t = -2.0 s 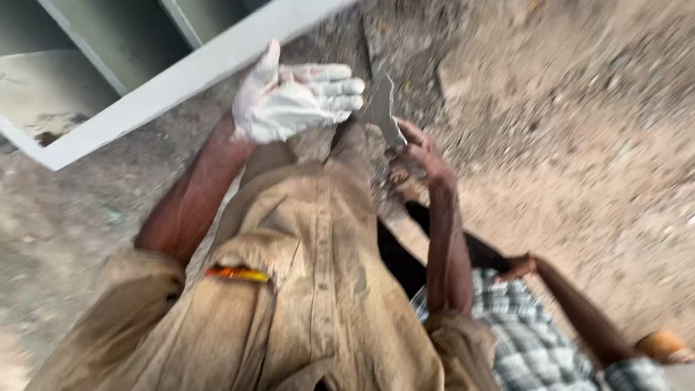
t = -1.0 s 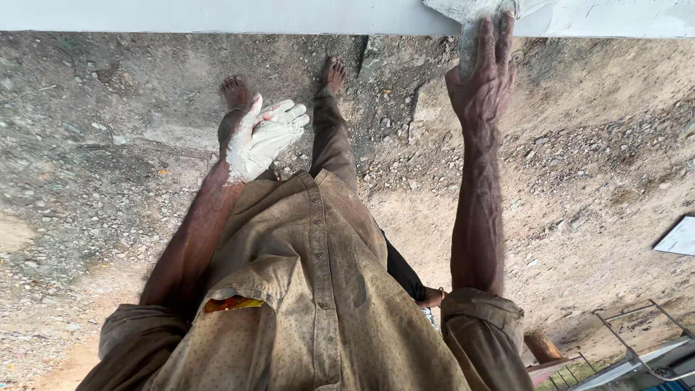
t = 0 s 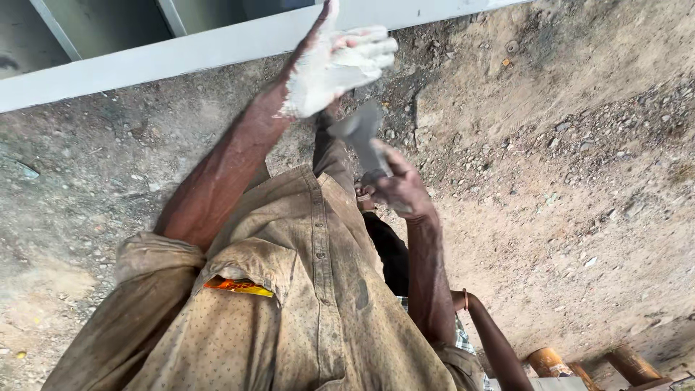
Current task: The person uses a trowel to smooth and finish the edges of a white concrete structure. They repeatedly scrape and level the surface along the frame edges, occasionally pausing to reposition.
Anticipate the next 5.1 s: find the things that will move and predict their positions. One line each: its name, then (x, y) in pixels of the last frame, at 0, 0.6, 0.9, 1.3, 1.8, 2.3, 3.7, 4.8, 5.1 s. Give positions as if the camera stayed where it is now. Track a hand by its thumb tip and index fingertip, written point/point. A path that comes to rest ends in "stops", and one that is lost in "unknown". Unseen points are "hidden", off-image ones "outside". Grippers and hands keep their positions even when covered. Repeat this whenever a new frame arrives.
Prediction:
T-shaped metal putty trowel: (364, 137) (466, 40) (496, 38) (481, 70) (509, 17) (494, 83) (536, 16) (541, 15) (527, 42)
left hand: (321, 14)/(370, 37) (308, 107)/(330, 114) (317, 98)/(339, 108) (317, 100)/(342, 110) (319, 101)/(345, 109) (329, 106)/(355, 113) (327, 99)/(351, 108) (337, 93)/(360, 102) (334, 93)/(358, 102)
right hand: (387, 180)/(381, 145) (465, 92)/(479, 49) (490, 99)/(507, 50) (482, 110)/(491, 69) (513, 71)/(525, 15) (502, 107)/(505, 72) (531, 74)/(554, 31) (547, 79)/(558, 25) (523, 96)/(535, 49)

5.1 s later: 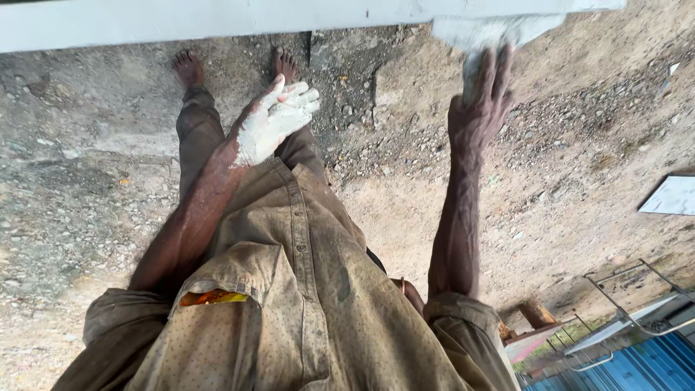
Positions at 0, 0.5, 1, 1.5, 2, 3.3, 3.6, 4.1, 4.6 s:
T-shaped metal putty trowel: (486, 41) (508, 4) (490, 49) (501, 10) (490, 35) (317, 15) (369, 5) (412, 98) (337, 97)
left hand: (277, 80)/(308, 88) (276, 75)/(308, 83) (276, 79)/(309, 87) (271, 74)/(305, 82) (275, 77)/(308, 84) (126, 28)/(206, 5) (89, 63)/(170, 31) (280, 12)/(365, 19) outside/(398, 22)
right hand: (477, 97)/(493, 51) (508, 71)/(527, 16) (482, 104)/(494, 59) (501, 77)/(518, 20) (487, 103)/(492, 56) (346, 69)/(334, 21) (403, 46)/(381, 8) (409, 143)/(399, 125) (340, 172)/(357, 116)

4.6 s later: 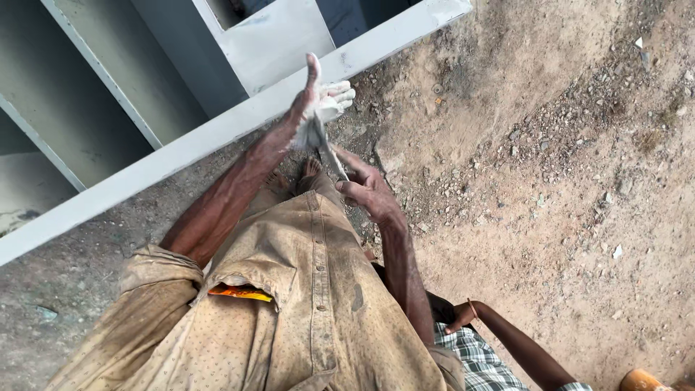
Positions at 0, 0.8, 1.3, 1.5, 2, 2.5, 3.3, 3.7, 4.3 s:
T-shaped metal putty trowel: (320, 139) (445, 62) (428, 85) (450, 69) (436, 68) (433, 68) (440, 75) (450, 43) (464, 56)
left hand: (302, 60)/(347, 86) (282, 125)/(304, 133) (284, 133)/(305, 140) (291, 131)/(311, 139) (277, 129)/(299, 137) (277, 125)/(299, 132) (280, 121)/(303, 128) stops
right hand: (343, 190)/(342, 149) (444, 100)/(452, 62) (436, 118)/(438, 82) (448, 109)/(455, 74) (439, 110)/(446, 69) (434, 110)/(441, 74) (450, 109)/(447, 73) (460, 88)/(456, 46) (470, 99)/(469, 61)

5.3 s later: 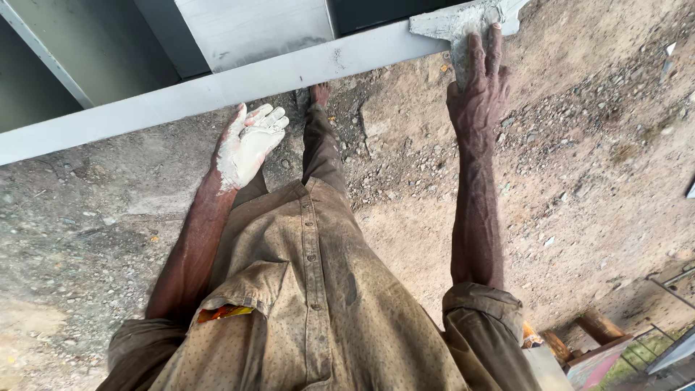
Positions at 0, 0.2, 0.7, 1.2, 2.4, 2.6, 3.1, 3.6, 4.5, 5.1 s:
T-shaped metal putty trowel: (469, 30) (470, 80) (469, 27) (462, 31) (363, 129) (362, 83) (434, 36) (384, 121) (490, 105) (481, 11)
left hand: (240, 106)/(272, 106) (249, 102)/(282, 103) (242, 104)/(273, 103) (245, 107)/(276, 107) (236, 61)/(313, 34) (185, 61)/(255, 28) (167, 90)/(230, 63) (254, 53)/(332, 52) (248, 52)/(301, 54) (286, 144)/(315, 107)
right hand: (463, 89)/(476, 41) (471, 120)/(478, 80) (466, 84)/(477, 36) (463, 90)/(470, 42) (378, 172)/(378, 131) (383, 125)/(372, 84) (452, 78)/(440, 34) (389, 163)/(372, 136) (461, 144)/(486, 107) (523, 52)/(495, 10)

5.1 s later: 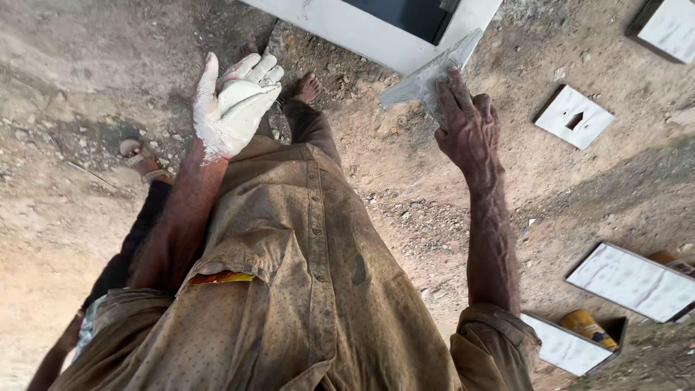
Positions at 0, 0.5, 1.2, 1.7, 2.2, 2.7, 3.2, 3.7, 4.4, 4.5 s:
T-shaped metal putty trowel: (432, 81) (430, 78) (442, 127) (370, 127) (434, 53) (451, 151) (474, 133) (437, 65) (432, 113) (439, 123)
left hand: (206, 57)/(260, 53) (206, 69)/(257, 55) (308, 48)/(367, 62) outside outside/(283, 3) (322, 13)/(380, 44) outside/(327, 0) (186, 55)/(244, 34) (197, 50)/(257, 32) (207, 43)/(267, 28)
right hand: (445, 134)/(441, 85) (446, 130)/(436, 83) (447, 181)/(429, 158) (367, 168)/(386, 121) (393, 87)/(438, 65) (422, 189)/(431, 141) (448, 170)/(466, 139) (434, 108)/(448, 59) (427, 144)/(435, 111) (433, 150)/(444, 117)

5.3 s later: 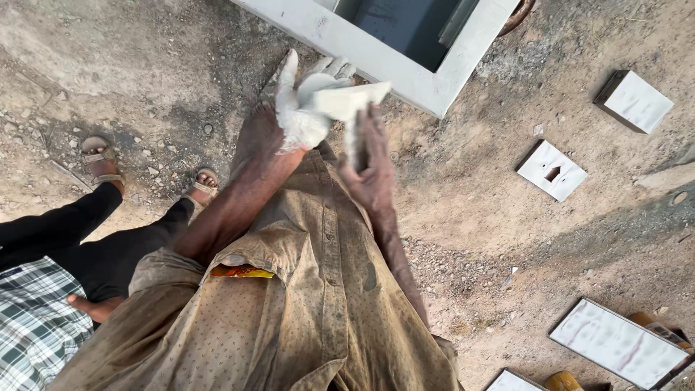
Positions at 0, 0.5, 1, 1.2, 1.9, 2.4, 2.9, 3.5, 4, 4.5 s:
T-shaped metal putty trowel: (352, 109) (435, 128) (449, 92) (451, 91) (472, 148) (418, 188) (414, 169) (328, 115) (152, 25) outside
left hand: (285, 53)/(337, 46) (251, 48)/(307, 32) (238, 112)/(272, 89) (235, 117)/(263, 98) (259, 105)/(282, 93) (263, 134)/(260, 130) (242, 208)/(245, 208) (183, 134)/(195, 127) (71, 79)/(95, 88) outside
right hand: (348, 161)/(369, 115) (438, 162)/(440, 124) (481, 130)/(455, 89) (486, 134)/(462, 96) (478, 173)/(472, 149) (412, 193)/(411, 180) (414, 181)/(413, 166) (339, 139)/(337, 111) (175, 54)/(166, 22) outside

